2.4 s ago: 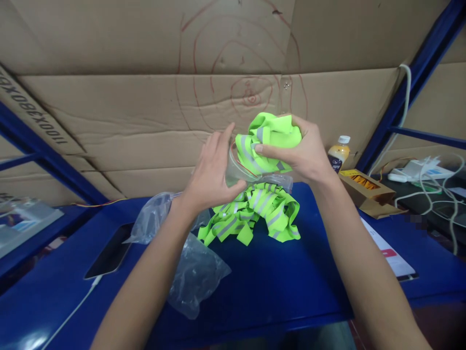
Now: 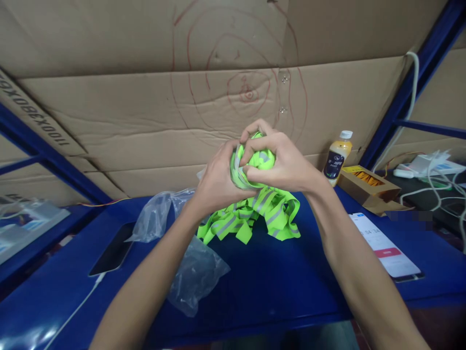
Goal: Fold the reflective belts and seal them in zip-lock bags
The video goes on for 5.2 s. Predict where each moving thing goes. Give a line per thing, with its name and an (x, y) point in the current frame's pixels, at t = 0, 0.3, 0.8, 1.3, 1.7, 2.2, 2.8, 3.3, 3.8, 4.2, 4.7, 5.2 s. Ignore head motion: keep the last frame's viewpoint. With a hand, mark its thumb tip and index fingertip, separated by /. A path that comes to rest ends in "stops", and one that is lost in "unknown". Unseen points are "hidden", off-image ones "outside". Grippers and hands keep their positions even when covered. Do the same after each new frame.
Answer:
neon green reflective belt: (250, 163) (245, 153) (247, 162) (241, 154) (241, 176) (234, 148) (239, 166) (237, 173) (240, 172) (242, 171) (239, 179) (251, 180)
clear zip-lock bag: (238, 173) (234, 169) (237, 173) (233, 164) (239, 204) (230, 152) (242, 166) (239, 173) (226, 172) (240, 167) (239, 174) (249, 175)
left hand: (254, 186)/(248, 152) (250, 176)/(239, 143) (259, 182)/(244, 154) (256, 172)/(235, 143) (254, 181)/(253, 154) (251, 172)/(231, 129) (255, 183)/(251, 150) (265, 188)/(258, 166) unknown
right hand: (249, 173)/(246, 170) (242, 161)/(238, 131) (246, 167)/(255, 162) (236, 150)/(250, 146) (246, 176)/(233, 175) (242, 153)/(243, 137) (249, 176)/(257, 177) (249, 176)/(263, 182) (240, 145)/(249, 135) (243, 140)/(258, 139) (251, 151)/(266, 154) (253, 150)/(267, 154)

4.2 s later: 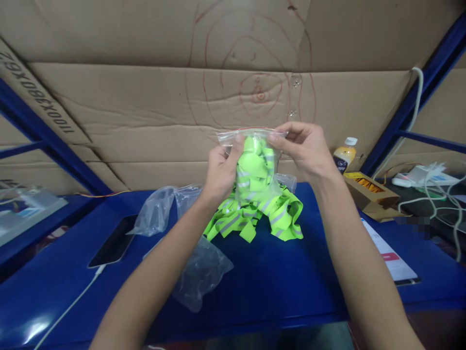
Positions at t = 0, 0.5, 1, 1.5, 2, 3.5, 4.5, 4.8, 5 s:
neon green reflective belt: (254, 170) (250, 178) (263, 179) (257, 177) (251, 185) (252, 191) stops
clear zip-lock bag: (253, 165) (250, 173) (261, 174) (258, 173) (252, 179) (253, 183) stops
left hand: (246, 132)/(249, 153) (245, 134)/(244, 156) (247, 136)/(256, 145) (253, 143)/(251, 146) (265, 148)/(263, 156) (261, 146)/(252, 157) (263, 148)/(254, 157) (267, 154)/(257, 159) (268, 153)/(259, 157)
right hand: (260, 139)/(272, 140) (265, 151)/(277, 155) (268, 150)/(278, 155) (272, 150)/(282, 155) (257, 162)/(268, 162) (256, 161)/(262, 165) (246, 165)/(262, 167) (253, 165)/(263, 166) (258, 160)/(263, 164)

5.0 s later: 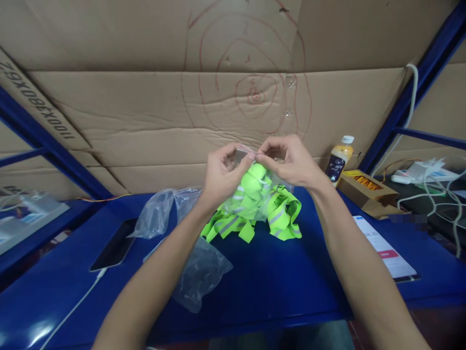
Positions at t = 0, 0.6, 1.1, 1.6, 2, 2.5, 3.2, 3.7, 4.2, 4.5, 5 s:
neon green reflective belt: (250, 190) (254, 187) (246, 187) (241, 185) (245, 190) (242, 185) (240, 178) (309, 178) (307, 189) stops
clear zip-lock bag: (250, 184) (254, 182) (246, 181) (241, 180) (246, 184) (243, 180) (240, 173) (308, 175) (306, 189) stops
crumpled clear zip-lock bag: (283, 182) (283, 182) (283, 182) (283, 182) (283, 182) (283, 182) (283, 182) (283, 182) (283, 182) (272, 180) (271, 151)
left hand: (262, 154)/(254, 158) (257, 154)/(251, 156) (254, 151)/(245, 156) (253, 148)/(244, 153) (259, 157)/(252, 154) (250, 152)/(244, 152) (240, 141)/(231, 145) (273, 178)/(271, 168) (273, 211)/(276, 191) (266, 212)/(270, 193) (272, 191)/(269, 163)
right hand: (254, 161)/(259, 165) (255, 158)/(259, 162) (251, 165)/(261, 168) (250, 162)/(260, 160) (246, 162)/(258, 161) (250, 160)/(262, 159) (255, 166)/(260, 158) (303, 173)/(313, 166) (304, 177)/(311, 173) (285, 185)/(282, 180) (285, 157)/(283, 157)

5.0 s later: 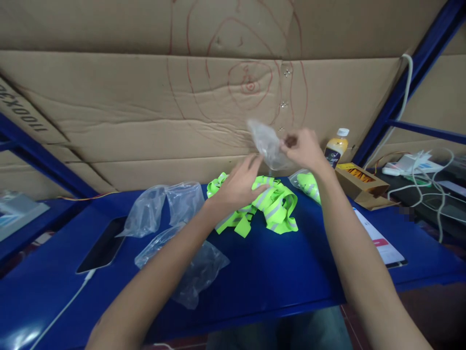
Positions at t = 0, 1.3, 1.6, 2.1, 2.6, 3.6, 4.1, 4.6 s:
neon green reflective belt with black buckle: (266, 193) (267, 144) (243, 146) (249, 150) (246, 145) (243, 162) (253, 171) (257, 180)
crumpled clear zip-lock bag: (267, 143) (240, 173) (264, 195) stops
left hand: (268, 185)/(264, 156) (252, 152)/(244, 136) (256, 155)/(238, 131) (252, 161)/(244, 147) (224, 154)/(223, 121) (225, 142)/(226, 129) (242, 138)/(236, 102) (236, 142)/(246, 119)
right hand: (281, 150)/(279, 151) (268, 131)/(280, 133) (254, 137)/(264, 135) (246, 150)/(250, 128) (273, 124)/(285, 112) (252, 138)/(256, 135) (250, 130)/(256, 132) (248, 129)/(258, 137)

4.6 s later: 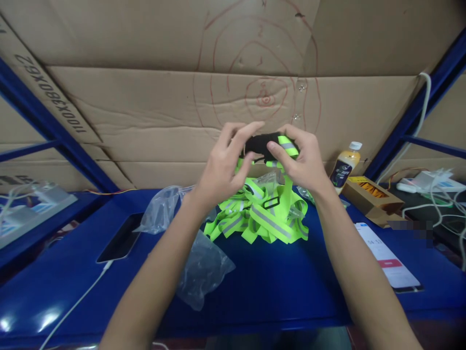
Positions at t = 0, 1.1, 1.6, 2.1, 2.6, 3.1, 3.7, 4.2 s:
neon green reflective belt with black buckle: (269, 190) (265, 184) (262, 186) (257, 189) (263, 184) (262, 187) (264, 189) (252, 178)
right hand: (265, 143)/(273, 149) (426, 100)/(412, 116) unknown

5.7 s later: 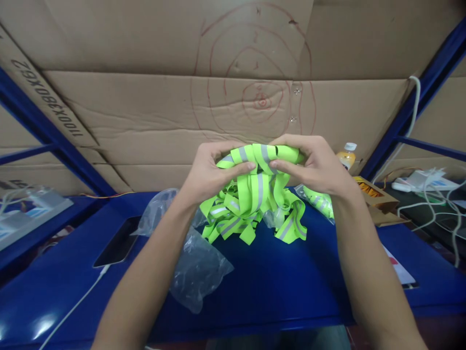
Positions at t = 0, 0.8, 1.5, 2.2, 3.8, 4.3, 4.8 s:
neon green reflective belt with black buckle: (255, 173) (242, 172) (250, 176) (248, 158) (239, 151) (249, 159) (248, 160)
left hand: (261, 164)/(254, 157) (245, 167)/(243, 153) (248, 146)/(244, 156) (253, 159)/(241, 143) (235, 142)/(236, 142) (253, 155)/(250, 145) (233, 132)/(240, 145)
right hand: (266, 166)/(266, 158) (260, 174)/(249, 156) (274, 152)/(248, 138) (266, 163)/(252, 154) (254, 168)/(241, 137) (253, 139)/(258, 147) (246, 152)/(257, 150)

